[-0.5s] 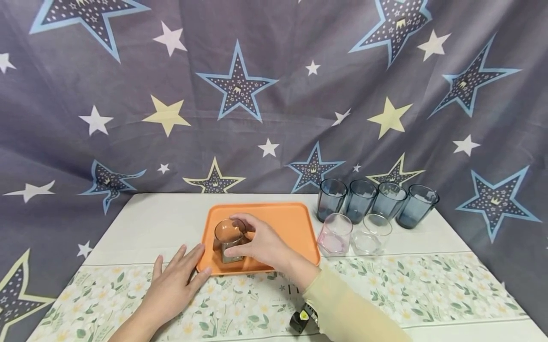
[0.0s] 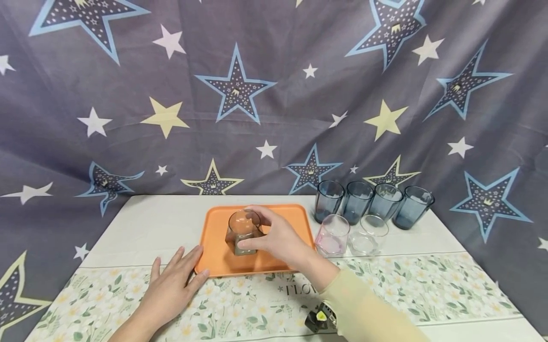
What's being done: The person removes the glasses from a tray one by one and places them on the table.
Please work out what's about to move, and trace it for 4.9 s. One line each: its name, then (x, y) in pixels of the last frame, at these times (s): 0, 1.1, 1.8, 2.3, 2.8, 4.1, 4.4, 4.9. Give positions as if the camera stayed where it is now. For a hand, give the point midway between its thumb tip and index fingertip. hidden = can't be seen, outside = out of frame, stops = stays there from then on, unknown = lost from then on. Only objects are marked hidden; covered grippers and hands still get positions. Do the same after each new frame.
smoky gray drinking glass: (243, 233) (295, 217) (338, 209) (370, 211) (389, 205) (413, 226) (409, 228) (407, 232)
right hand: (235, 225) (286, 209) (331, 201) (363, 194) (388, 193) (407, 215) (404, 218) (397, 222)

